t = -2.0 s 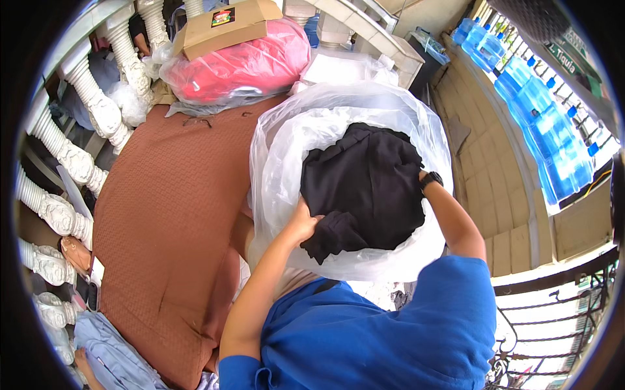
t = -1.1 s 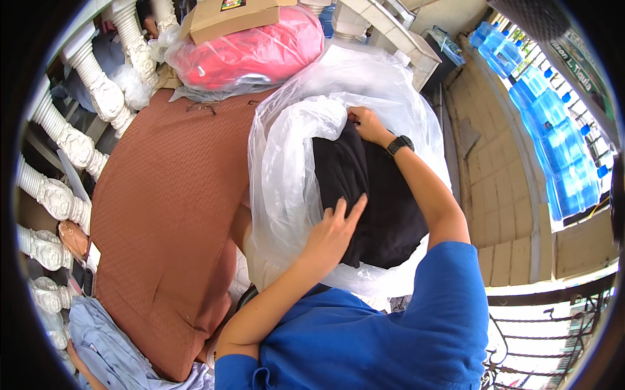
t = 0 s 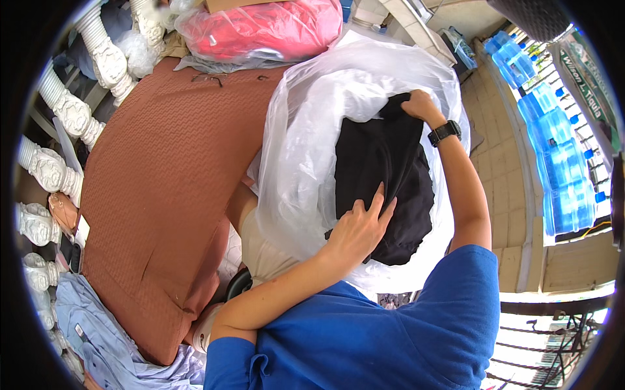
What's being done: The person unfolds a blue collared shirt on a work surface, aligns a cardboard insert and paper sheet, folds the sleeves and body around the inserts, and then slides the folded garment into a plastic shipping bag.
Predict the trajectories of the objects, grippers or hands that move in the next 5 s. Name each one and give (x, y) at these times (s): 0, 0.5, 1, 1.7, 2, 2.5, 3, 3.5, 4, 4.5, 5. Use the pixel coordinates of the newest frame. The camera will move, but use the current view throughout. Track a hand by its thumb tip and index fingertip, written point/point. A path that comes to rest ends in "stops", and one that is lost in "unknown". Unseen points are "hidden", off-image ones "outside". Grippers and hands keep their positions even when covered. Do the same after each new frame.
black garment: (383, 175) (373, 177) (374, 182) (367, 182) (356, 182) (379, 195) (352, 141) stops
large translucent plastic sack: (356, 158) (356, 158) (356, 158) (356, 158) (343, 161) (356, 156) (362, 178) (301, 116) stops
eyeglasses: (207, 79) (207, 79) (207, 79) (207, 79) (207, 79) (207, 79) (207, 79) (207, 79) (213, 81) (116, 97) (113, 113)
left hand: (367, 221)/(392, 197) (366, 226)/(387, 200) (335, 190)/(346, 152) (339, 199)/(331, 157) (283, 172)/(258, 155) (316, 188)/(327, 143) (312, 209)/(331, 192) (172, 250)/(161, 240) (158, 292)/(148, 289) (163, 293)/(155, 291) (170, 302)/(162, 300)
right hand: (404, 103)/(409, 100) (378, 115)/(380, 113) (387, 100)/(395, 94) (333, 146)/(348, 124) (322, 143)/(348, 124) (330, 141)/(327, 125) (352, 129)/(363, 115) (219, 94)/(220, 76) (224, 88)/(227, 78) (127, 96)/(134, 90) (115, 114)/(117, 109)

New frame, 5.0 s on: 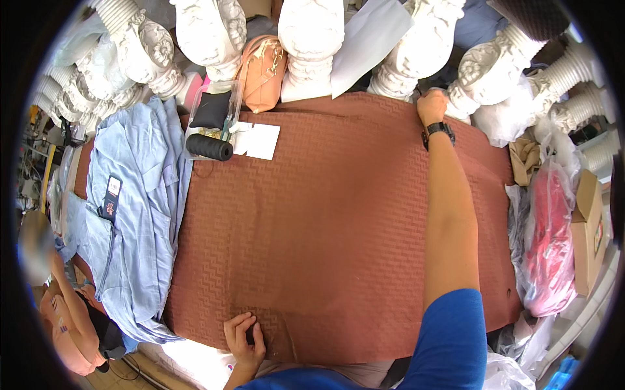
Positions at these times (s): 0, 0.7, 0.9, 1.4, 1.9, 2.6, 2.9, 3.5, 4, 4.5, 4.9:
light blue collared shirt with tag: (135, 210) (135, 210) (135, 210) (135, 210) (131, 233) (114, 252) (122, 236) (118, 243) (146, 276) (190, 281) (196, 308)
left hand: (256, 326)/(254, 320) (257, 322)/(254, 318) (258, 320)/(256, 316) (242, 340)/(239, 336) (136, 277)/(132, 268) (166, 326)/(161, 315) (135, 309)/(120, 299) (128, 316)/(119, 311) (111, 317)/(109, 312) (166, 347)/(166, 344) (222, 379)/(211, 381)
right hand: (420, 96)/(424, 95) (418, 96)/(421, 88) (385, 140)/(391, 130) (314, 293)/(315, 281) (336, 321)/(339, 308) (164, 311)/(175, 295) (162, 292)/(171, 283) (162, 246)/(156, 230) (561, 253)/(545, 217) (317, 298)/(333, 266) (223, 348)/(223, 327)

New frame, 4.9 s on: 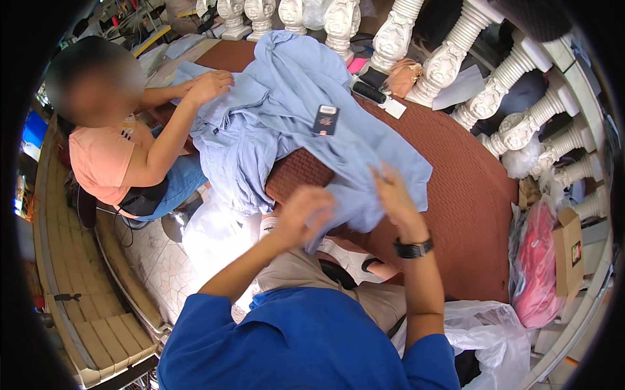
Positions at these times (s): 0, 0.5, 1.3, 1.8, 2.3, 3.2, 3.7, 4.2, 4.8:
light blue collared shirt with tag: (352, 146) (448, 192) (421, 211) (412, 213) (422, 214) (445, 192) (464, 162) (489, 149) (467, 129)
left hand: (330, 207)/(330, 198) (333, 123)/(338, 116) (364, 209)/(364, 199) (316, 242)/(316, 237) (354, 231)/(351, 217) (389, 182)/(393, 176) (395, 124)/(395, 117) (372, 87)/(378, 89) unknown
right hand: (369, 168)/(364, 164) (532, 220)/(537, 205) (461, 240)/(466, 229) (357, 283)/(357, 267) (368, 216)/(376, 194) (511, 169)/(508, 147) (577, 139)/(573, 133) unknown

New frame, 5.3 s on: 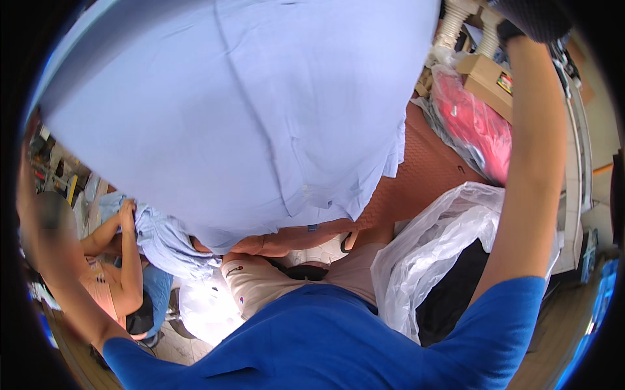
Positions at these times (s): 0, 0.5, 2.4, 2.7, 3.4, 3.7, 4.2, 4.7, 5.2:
light blue collared shirt with tag: (254, 117) (172, 140) (318, 177) (334, 184) (334, 178) (328, 186) (332, 178) (331, 179) (336, 180)
right hand: outside (365, 25)/(360, 16) (355, 131)/(355, 118) (327, 161)/(328, 151) (402, 114)/(401, 103) (402, 110)/(405, 99) (407, 219)/(405, 204) (451, 224)/(447, 226) (407, 155)/(408, 147)

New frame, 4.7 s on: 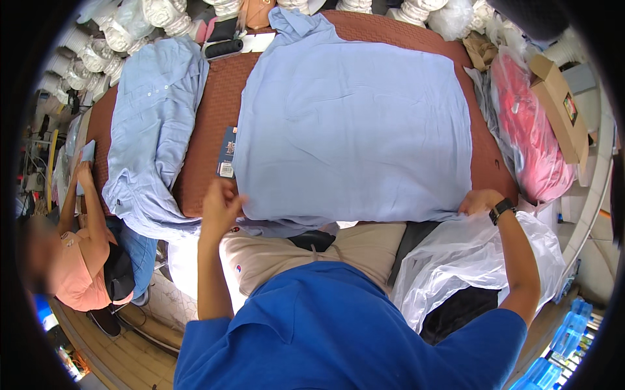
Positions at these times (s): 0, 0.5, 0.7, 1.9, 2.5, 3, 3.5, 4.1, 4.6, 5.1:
light blue collared shirt with tag: (350, 132) (351, 129) (347, 129) (348, 138) (356, 131) (353, 119) stops
clear plastic bag with white sheet: hidden hidden hidden hidden (545, 220) (545, 220) (549, 230) (590, 181) (334, 170) (332, 167)
left hand: (242, 197)/(230, 189) (250, 78)/(241, 77) (241, 70)/(232, 72) (230, 74)/(225, 74) (390, 95)/(396, 83) (428, 177)/(439, 153) (327, 162)/(328, 152) (301, 162)/(310, 153) (275, 137)/(265, 124) (272, 125)/(273, 118)
right hand: (468, 213)/(462, 212) (441, 124)/(444, 115) (441, 111)/(444, 102) (459, 143)/(466, 147) (456, 184)/(468, 188) (489, 198)/(493, 196) (534, 222)/(536, 221) (570, 190)/(576, 185) (410, 177)/(396, 170) (313, 141)/(307, 127)

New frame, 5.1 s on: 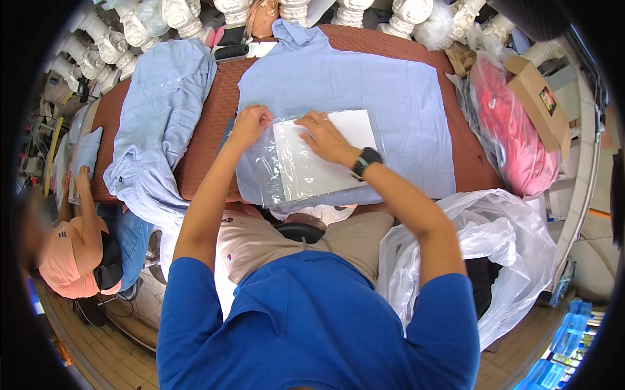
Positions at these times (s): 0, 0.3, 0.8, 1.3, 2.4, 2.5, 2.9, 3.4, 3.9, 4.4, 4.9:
clear plastic bag with white sheet: (320, 156) (320, 157) (321, 156) (327, 166) stops
left hand: (267, 121)/(269, 115) (262, 119)/(260, 117) (262, 118)/(259, 120) (270, 140)/(279, 120) (254, 160)/(260, 156) (255, 165)/(262, 160) (260, 170)/(267, 171) (268, 184)/(278, 183) (249, 196)/(255, 194) (265, 204)/(274, 198) (244, 210)/(247, 207)
right hand: (304, 134)/(298, 122) (278, 117)/(279, 115) (281, 117)/(286, 118) (294, 120)/(299, 122) stops

